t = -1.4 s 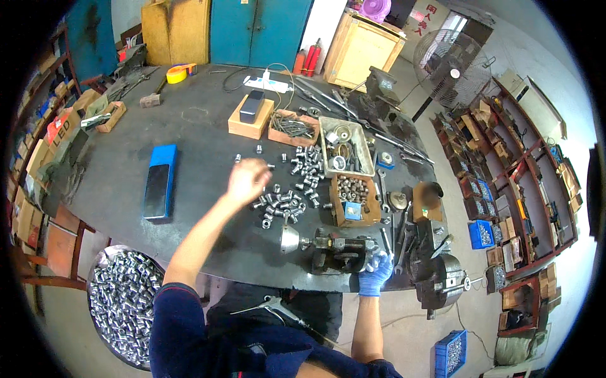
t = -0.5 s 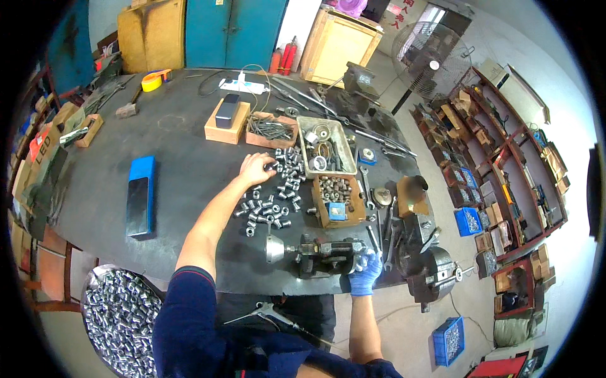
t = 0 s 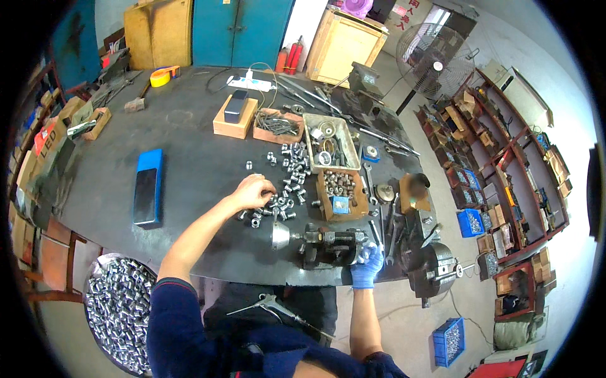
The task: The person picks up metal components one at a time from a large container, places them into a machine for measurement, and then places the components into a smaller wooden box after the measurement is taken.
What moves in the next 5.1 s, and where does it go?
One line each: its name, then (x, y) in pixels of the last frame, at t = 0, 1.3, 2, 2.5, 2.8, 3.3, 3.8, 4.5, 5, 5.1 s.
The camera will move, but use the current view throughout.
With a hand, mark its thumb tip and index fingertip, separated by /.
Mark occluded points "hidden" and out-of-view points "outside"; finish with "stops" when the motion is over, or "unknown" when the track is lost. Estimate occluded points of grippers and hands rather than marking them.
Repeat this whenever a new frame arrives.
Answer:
metal air blow gun: (267, 302) (402, 205) (319, 145) (305, 144) (297, 139) (283, 137) (322, 176) (332, 186) (384, 210) (402, 212)
left hand: (269, 196)/(272, 193) (276, 166)/(269, 161) (245, 164)/(243, 159) (287, 191)/(288, 181) (285, 191)/(286, 182) (284, 188)/(286, 182) (265, 167)/(266, 164) (274, 165)/(275, 163) (274, 253)/(274, 242) (282, 275)/(281, 264)
right hand: (383, 246)/(371, 247) (402, 230)/(382, 238) (317, 163)/(328, 170) (307, 161)/(319, 167) (296, 157)/(308, 162) (285, 153)/(296, 159) (327, 195)/(341, 201) (335, 204)/(348, 206) (387, 230)/(391, 230) (399, 232)/(402, 222)

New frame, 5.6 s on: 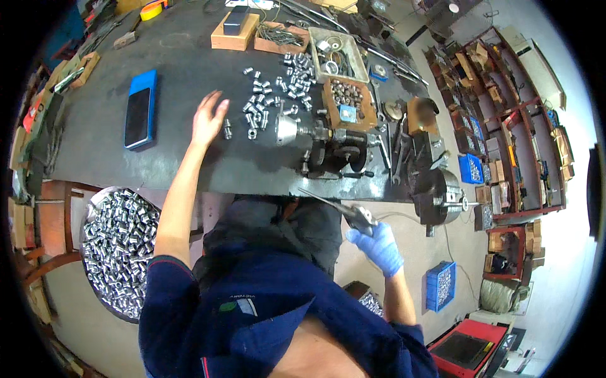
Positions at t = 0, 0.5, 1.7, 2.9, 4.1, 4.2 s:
metal air blow gun: (356, 216) (347, 218) (274, 224) stops
black crank handle of the measuring machine: (359, 175) (359, 175) (359, 175) (387, 142) (376, 173) (374, 176)
chrome metal fitting: hidden hidden (261, 144) (275, 130) stops
left hand: (227, 103)/(221, 94) (257, 111)/(253, 101) (263, 145)/(266, 142) (273, 130)/(276, 128) stops
right hand: (351, 232)/(356, 230) (341, 234)/(350, 235) (374, 210)/(367, 210) (422, 118)/(408, 122) (396, 159)/(388, 165) (397, 159)/(388, 164)

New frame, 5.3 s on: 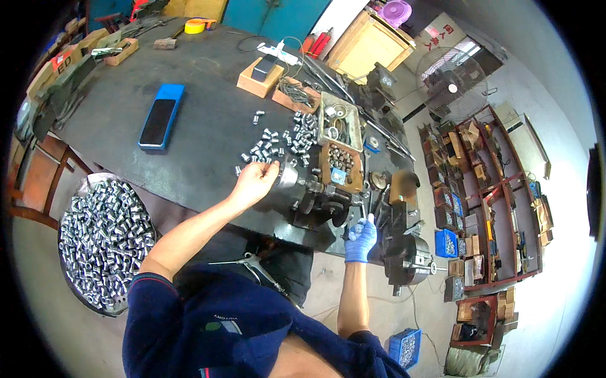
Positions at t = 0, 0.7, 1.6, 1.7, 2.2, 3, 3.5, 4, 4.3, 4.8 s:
black crank handle of the measuring machine: (351, 230) (349, 227) (371, 202) (372, 197) (354, 233) (358, 233) (347, 226) (350, 229) stops
chrome metal fitting: (277, 170) (277, 172) (281, 171) (282, 170) (277, 169) (226, 165) (79, 203) hidden hidden hidden
chrome metal fitting: hidden hidden hidden hidden hidden hidden hidden hidden (294, 198) (261, 195)
left hand: (277, 164)/(271, 181) (277, 166)/(267, 181) (279, 165)/(271, 178) (282, 166)/(272, 178) (276, 165)/(268, 182) (228, 159)/(224, 179) (93, 209)/(86, 206) (285, 212)/(288, 198) (290, 214)/(297, 199) (258, 198)/(263, 194)
right hand: (372, 215)/(364, 221) (372, 216)/(364, 221) (395, 180)/(389, 184) (395, 176)/(389, 184) (380, 219)/(371, 224) (392, 221)/(381, 226) (367, 213)/(359, 216) (370, 218)/(360, 221) stops

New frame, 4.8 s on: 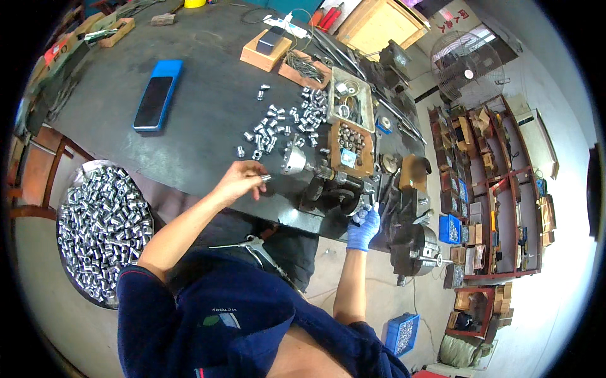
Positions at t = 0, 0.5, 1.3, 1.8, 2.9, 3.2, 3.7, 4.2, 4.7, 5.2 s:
black crank handle of the measuring machine: (358, 215) (360, 216) (362, 220) (356, 217) (356, 222) (364, 222) (366, 184) (360, 223) (377, 187) (357, 213)
chrome metal fitting: (265, 178) (272, 150) (281, 159) (269, 148) (276, 156) (280, 155) (286, 153) (277, 158) (106, 192) hidden
left hand: (262, 181)/(268, 177) (268, 154)/(275, 147) (280, 160)/(281, 158) (269, 152)/(268, 150) (274, 155)/(273, 153) (281, 153)/(275, 161) (287, 146)/(276, 166) (273, 152)/(272, 157) (115, 195)/(109, 190) (242, 157)/(244, 148)
right hand: (380, 205)/(370, 208) (380, 203)/(371, 208) (389, 210)/(380, 214) (380, 206)/(373, 209) (384, 207)/(375, 211) (397, 209)/(384, 211) (380, 171)/(375, 173) (388, 208)/(378, 209) (406, 176)/(399, 178) (380, 205)/(369, 209)

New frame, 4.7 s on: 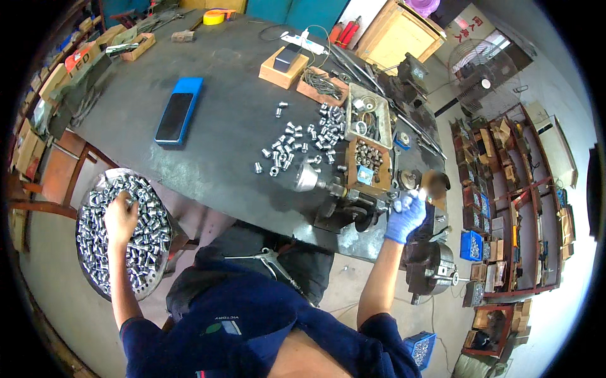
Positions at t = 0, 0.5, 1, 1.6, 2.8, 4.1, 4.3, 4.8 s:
black crank handle of the measuring machine: (393, 204) (373, 230) (375, 230) (382, 240) (393, 222) (378, 216) (375, 228) (376, 232)
chrome metal fitting: (258, 167) (258, 158) (284, 170) (289, 172) (292, 175) hidden hidden hidden
chrome metal fitting: (274, 171) (274, 171) hidden hidden hidden (275, 167) (275, 179) (293, 173)
left hand: (136, 202)/(131, 197) (261, 172)/(262, 163) (286, 166)/(289, 166) (294, 180)/(299, 169) (293, 173)/(295, 169) (279, 176)/(267, 171) (278, 179)/(275, 177) (292, 176)/(298, 170)
right hand: (422, 193)/(415, 195) (397, 222)/(386, 227) (397, 221)/(385, 224) (418, 225)/(402, 228) (430, 205)/(416, 210) (392, 208)/(385, 206) (393, 216)/(385, 220) (398, 222)/(387, 224)

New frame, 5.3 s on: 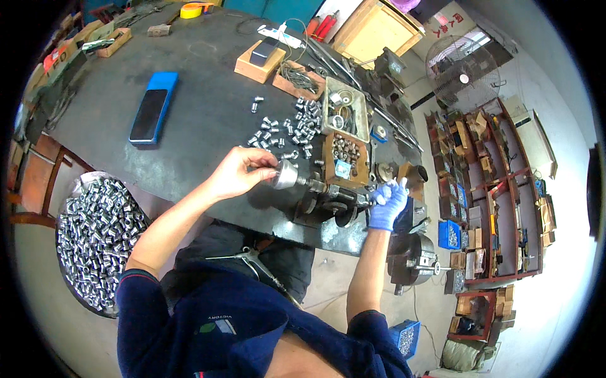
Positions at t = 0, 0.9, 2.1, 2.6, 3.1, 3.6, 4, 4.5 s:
black crank handle of the measuring machine: (374, 198) (368, 228) (356, 221) (357, 222) (359, 224) (355, 225) stops
chrome metal fitting: (276, 171) (278, 168) (183, 179) hidden hidden hidden hidden hidden
left hand: (271, 173)/(277, 165) (275, 167)/(273, 164) (181, 183)/(181, 179) (127, 201)/(118, 188) (84, 215)/(85, 210) (71, 227)/(70, 225) (130, 185)/(128, 177) (247, 157)/(247, 147)
right hand: (408, 182)/(393, 186) (402, 214)/(388, 216) (377, 205)/(368, 211) (377, 206)/(369, 215) (380, 208)/(369, 212) (377, 207)/(367, 212) (376, 211)/(367, 217) (377, 215)/(366, 219)

